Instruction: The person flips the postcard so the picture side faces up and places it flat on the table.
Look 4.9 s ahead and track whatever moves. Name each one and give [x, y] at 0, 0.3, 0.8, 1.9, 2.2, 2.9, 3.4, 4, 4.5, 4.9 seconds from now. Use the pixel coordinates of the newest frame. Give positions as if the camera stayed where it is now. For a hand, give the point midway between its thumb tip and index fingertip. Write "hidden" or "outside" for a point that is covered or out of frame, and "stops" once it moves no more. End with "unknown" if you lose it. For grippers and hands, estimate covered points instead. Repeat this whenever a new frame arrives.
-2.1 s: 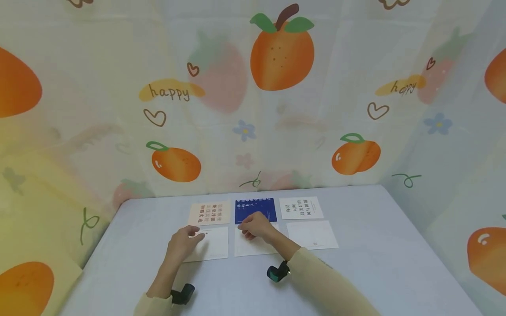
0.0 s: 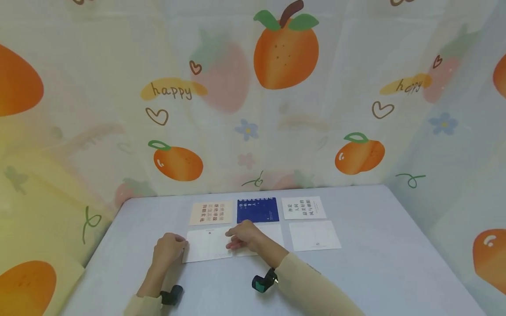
blue postcard with white back: [208, 244] [207, 244] [206, 242] [208, 241] [208, 236] [208, 230] [208, 233] [208, 235] stops
left hand: [180, 243] [180, 242] [179, 242] [179, 241] [179, 236] [179, 230] [181, 232] [180, 234] stops
right hand: [224, 234] [223, 233] [224, 238] [228, 236] [227, 231] [229, 225] [229, 226] [228, 230] [227, 232] [228, 237]

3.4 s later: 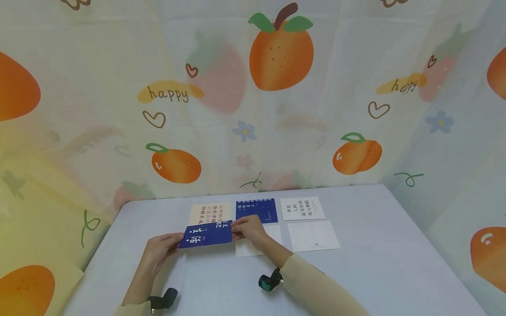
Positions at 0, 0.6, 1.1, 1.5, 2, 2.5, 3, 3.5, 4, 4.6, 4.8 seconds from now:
left hand: [179, 235] [179, 236] [178, 237] [179, 240] [179, 245] [179, 246] [178, 243] [191, 233] [217, 230] [228, 237] [228, 240]
right hand: [227, 227] [227, 232] [226, 234] [226, 238] [226, 244] [225, 246] [225, 241] [233, 230] [253, 225] [272, 230] [272, 232]

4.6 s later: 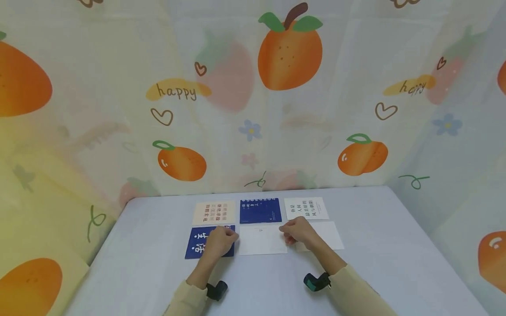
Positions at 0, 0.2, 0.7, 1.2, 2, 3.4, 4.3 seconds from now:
red postcard with white back: [263, 239] [263, 239] [262, 239] [261, 240] [261, 239] [261, 236] [261, 227]
left hand: [232, 236] [232, 238] [234, 238] [233, 238] [234, 237] [233, 232] [232, 225]

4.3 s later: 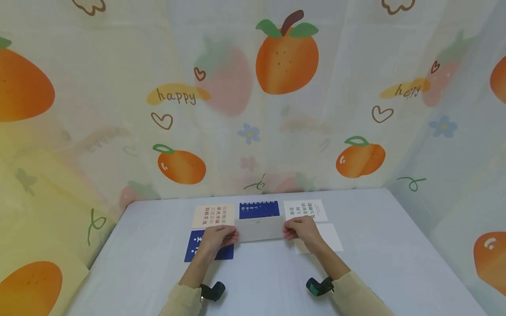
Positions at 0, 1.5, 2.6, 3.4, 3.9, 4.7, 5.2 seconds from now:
red postcard with white back: [260, 229] [262, 240] stops
left hand: [231, 227] [235, 239] [235, 240] [245, 228] [273, 237] [292, 243] [290, 242]
right hand: [279, 224] [279, 236] [278, 237] [294, 225] [313, 224] [331, 235] [330, 240]

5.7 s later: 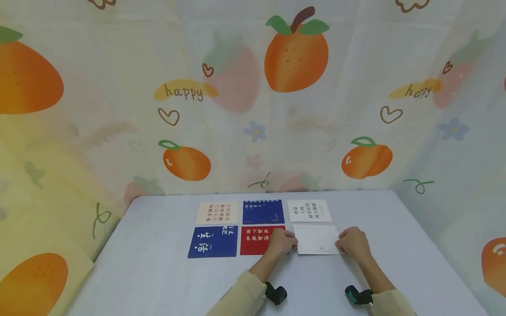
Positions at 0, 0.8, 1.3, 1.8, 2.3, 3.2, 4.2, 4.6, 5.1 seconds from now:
pale pink postcard with white back: [317, 239] [317, 238] [317, 238] [317, 236] [316, 232] [317, 228] [318, 223] [319, 230] [318, 232]
left hand: [292, 239] [291, 240] [290, 239] [289, 236] [289, 234] [289, 230] [287, 221] [288, 224] [287, 226]
right hand: [334, 242] [334, 241] [333, 239] [334, 235] [334, 230] [335, 225] [337, 216] [334, 223] [333, 229]

